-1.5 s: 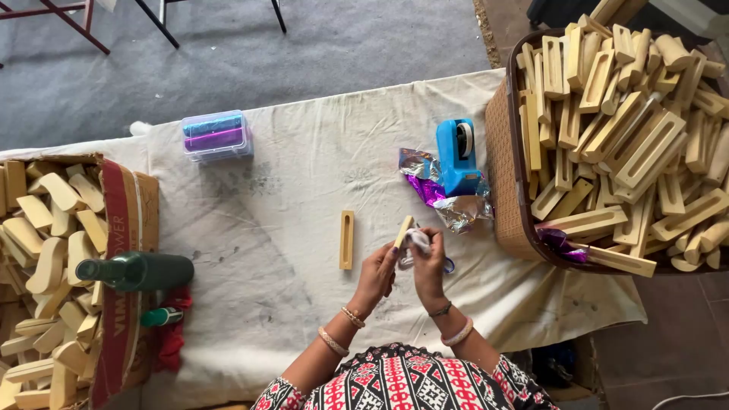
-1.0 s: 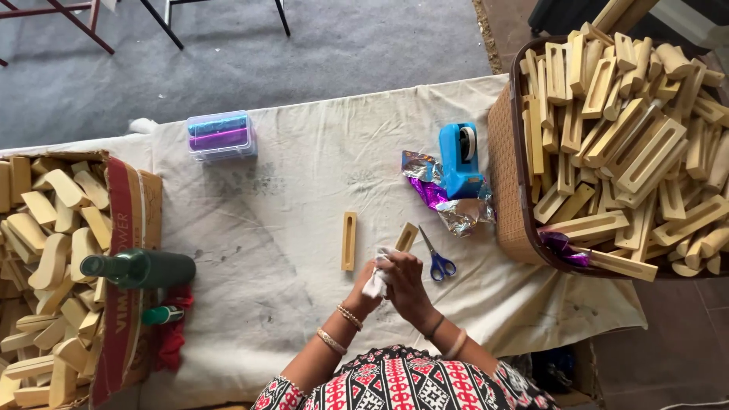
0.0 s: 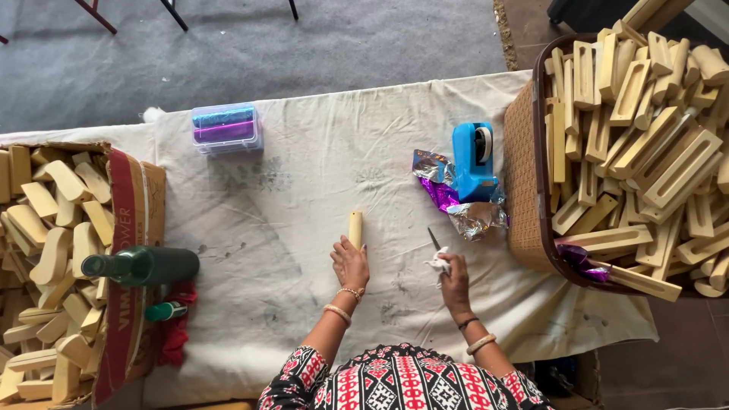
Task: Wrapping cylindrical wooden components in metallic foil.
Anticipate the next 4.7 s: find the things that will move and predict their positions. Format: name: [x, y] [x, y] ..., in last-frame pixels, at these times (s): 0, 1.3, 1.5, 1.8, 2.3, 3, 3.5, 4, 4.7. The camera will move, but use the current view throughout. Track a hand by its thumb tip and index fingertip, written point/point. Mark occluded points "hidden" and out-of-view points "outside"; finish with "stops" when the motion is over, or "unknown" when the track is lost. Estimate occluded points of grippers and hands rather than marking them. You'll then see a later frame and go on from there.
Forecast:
slotted wooden half-cylinder: [605, 240] [605, 240] [605, 240] [605, 240] [605, 240] [589, 190] [486, 218] [451, 226] [446, 260]
white wiping cloth: [440, 262] [465, 266] [466, 266] [467, 265] [474, 296] [498, 303] [471, 272] [446, 261] [469, 225]
left hand: [364, 246]/[343, 235] [355, 249]/[340, 234] [358, 250]/[336, 233] [360, 249]/[335, 231] [537, 241]/[548, 231] [574, 215]/[570, 195] [478, 236]/[478, 207] [440, 241]/[449, 225] [441, 277]/[441, 254]
right hand: [441, 268]/[439, 255] [468, 271]/[469, 257] [467, 270]/[470, 258] [467, 269]/[469, 256] [472, 288]/[478, 284] [502, 297]/[501, 291] [469, 265]/[469, 250] [446, 259]/[458, 251] [468, 234]/[458, 228]

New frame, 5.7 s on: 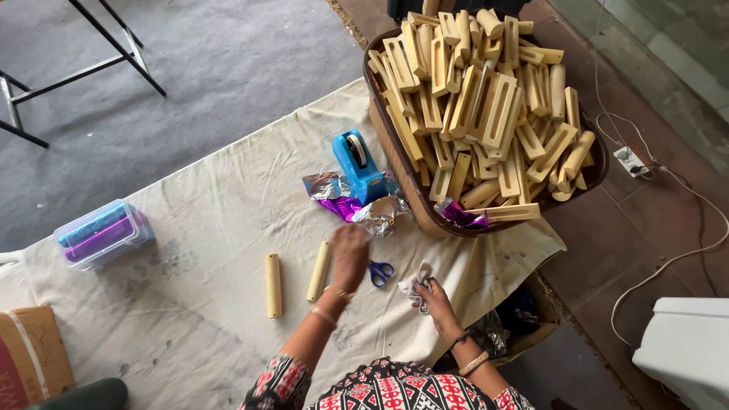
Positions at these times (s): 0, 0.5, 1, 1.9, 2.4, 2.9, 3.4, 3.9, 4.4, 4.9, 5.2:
slotted wooden half-cylinder: [507, 213] [519, 207] [427, 161] [396, 268] [371, 279] [319, 335] [308, 335] [289, 345] [283, 342] [293, 333] [316, 333]
white wiping cloth: [417, 286] [407, 316] [413, 297] [413, 270] [386, 282] [336, 322] [328, 318] [313, 322] [313, 316] [344, 300] [304, 295]
crumpled purple foil piece: [461, 215] [461, 215] [446, 244] [427, 242] [425, 244] [435, 272] [457, 219] [463, 218] [467, 207] [473, 228] [473, 228]
left hand: [363, 246]/[365, 233] [504, 214]/[509, 199] [432, 175]/[425, 160] [417, 269]/[407, 243] [385, 288]/[385, 276] [333, 328]/[327, 322] [320, 325]/[316, 321] [307, 330]/[302, 324] [300, 324]/[297, 319] [309, 306]/[309, 296] [316, 301]/[327, 296]
right hand: [418, 284]/[415, 281] [401, 308]/[398, 302] [418, 296]/[415, 283] [419, 247]/[411, 247] [434, 240]/[436, 237] [436, 272]/[440, 267] [457, 221]/[469, 233] [464, 220]/[469, 214] [466, 210]/[479, 212] [346, 300]/[338, 287] [323, 322]/[307, 312]

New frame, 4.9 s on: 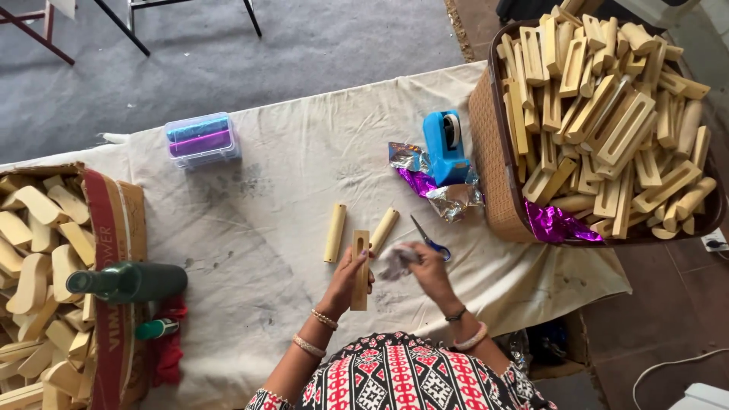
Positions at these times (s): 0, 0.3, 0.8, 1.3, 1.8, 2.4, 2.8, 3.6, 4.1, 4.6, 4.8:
slotted wooden half-cylinder: [383, 231] [383, 231] [383, 231] [383, 231] [383, 231] [385, 229] [382, 232] [365, 231] stops
slotted wooden half-cylinder: [360, 270] [369, 280] [374, 278] [355, 266] [402, 238] [404, 241] [388, 235] [369, 237] [369, 236] stops
white wiping cloth: [394, 262] [367, 244] [384, 236] [383, 290] [455, 241] stops
left hand: [367, 255]/[366, 247] [367, 255]/[376, 254] [378, 249]/[381, 247] [354, 239]/[351, 240] [402, 260]/[391, 232] [379, 254]/[375, 235] [384, 256]/[379, 240] [371, 249]/[360, 232] [371, 257]/[358, 229] stops
right hand: [398, 262]/[393, 248] [379, 272]/[369, 258] [399, 243]/[394, 231] [392, 299]/[383, 292] [411, 254]/[418, 240] [398, 260]/[409, 228] [385, 242]/[391, 226] [371, 243]/[372, 227] [374, 247]/[375, 228] [377, 253]/[380, 235] [382, 259]/[382, 241]

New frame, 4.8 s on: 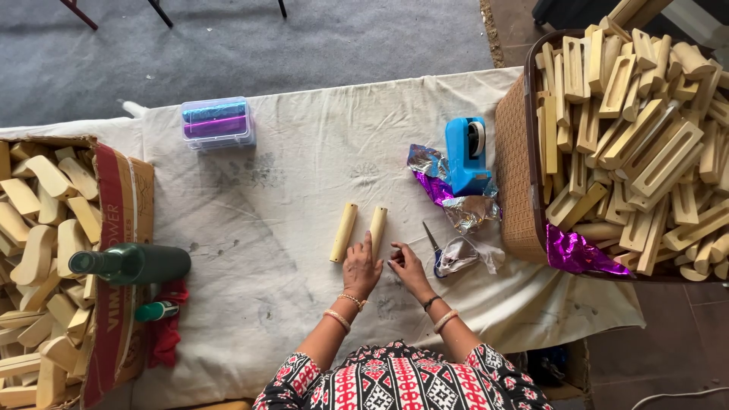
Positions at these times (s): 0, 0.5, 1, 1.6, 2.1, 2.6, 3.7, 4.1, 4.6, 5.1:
silver and purple foil sheet: [457, 202] [457, 202] [440, 189] [443, 199] [438, 205] [405, 210] [344, 280] stops
small purple foil scrap: hidden hidden hidden hidden hidden hidden [309, 225] [309, 225] [309, 225] [360, 199]
left hand: [379, 262]/[367, 230] [371, 243]/[373, 229] [431, 211]/[450, 185] [417, 217]/[418, 214] [419, 241]/[423, 237] [398, 242]/[403, 238] [364, 293]/[345, 257] [350, 302]/[334, 262] [350, 307]/[353, 273] [353, 305]/[356, 275]
right hand: [389, 261]/[391, 243] [459, 217]/[469, 204] [460, 187]/[486, 171] [468, 182]/[491, 163] [469, 178]/[491, 160] [443, 209]/[429, 199] [396, 275]/[401, 257] [409, 274]/[408, 260] [331, 241]/[337, 215] [381, 196]/[381, 194]

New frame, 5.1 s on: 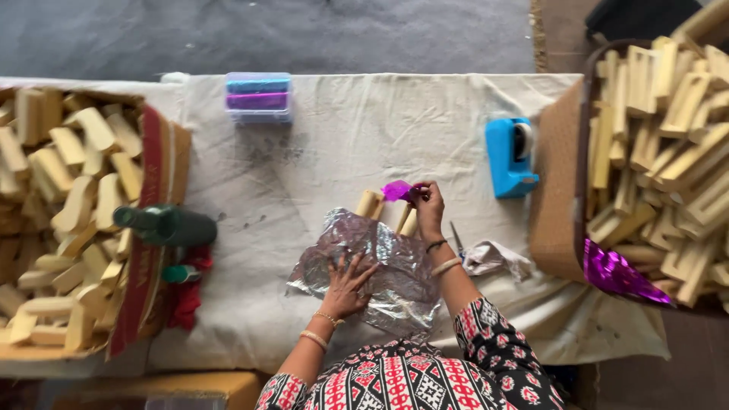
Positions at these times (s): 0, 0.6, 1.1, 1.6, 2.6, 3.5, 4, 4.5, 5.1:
crumpled purple foil piece: [616, 274] [632, 272] [640, 267] [646, 264] [637, 278] stops
silver and purple foil sheet: [367, 273] [377, 273] [374, 272] [371, 271] [372, 264] [383, 264] [378, 258] [384, 254] [384, 252]
small purple foil scrap: [400, 191] [609, 251] [599, 251] hidden hidden hidden hidden hidden hidden
left hand: [371, 296]/[378, 267] [374, 293]/[375, 261] [373, 293]/[376, 261] [372, 295]/[372, 261] [342, 272]/[328, 257] [333, 265]/[327, 256] [317, 269]/[315, 268] [332, 292]/[310, 269] [338, 299]/[331, 279]
right hand: [413, 191]/[413, 188] [587, 269]/[593, 272] [594, 256]/[600, 256] [595, 247]/[615, 249] [436, 262]/[442, 249] [432, 225]/[428, 217] [431, 213]/[425, 208] [375, 256]/[375, 230] [375, 254]/[375, 227]

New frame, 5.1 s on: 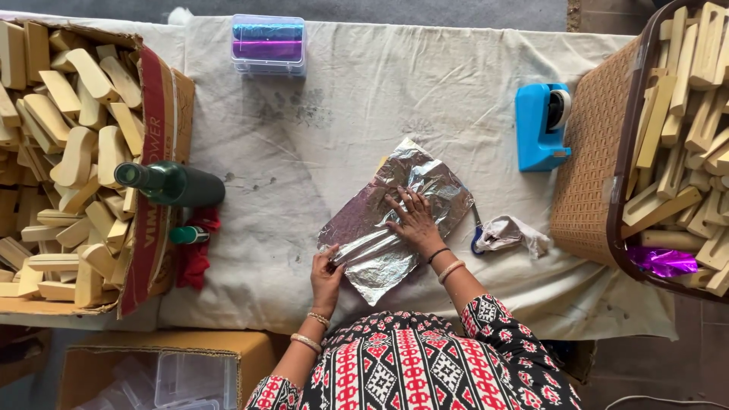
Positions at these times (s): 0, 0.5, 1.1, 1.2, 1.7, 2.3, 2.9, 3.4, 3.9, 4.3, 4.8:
silver and purple foil sheet: [395, 221] [396, 222] [395, 221] [395, 221] [394, 223] [396, 226] [399, 227] [400, 228] [395, 228] [381, 249] [364, 248]
left hand: [345, 266]/[339, 246] [343, 266]/[335, 243] [344, 268]/[336, 242] [343, 268]/[335, 242] [339, 279]/[333, 248] [383, 222]/[384, 203] [373, 207]/[369, 194] [365, 201]/[365, 192] [358, 206]/[354, 187] [356, 199]/[355, 195] [346, 200]/[346, 196]
right hand: [386, 223]/[387, 195] [385, 223]/[387, 195] [385, 222]/[387, 194] [385, 221]/[387, 194] [384, 222]/[387, 194] [399, 231]/[402, 204] [424, 251]/[440, 231] [440, 218]/[472, 201] [454, 200]/[457, 190] [430, 253]/[433, 243] [419, 241]/[415, 231]

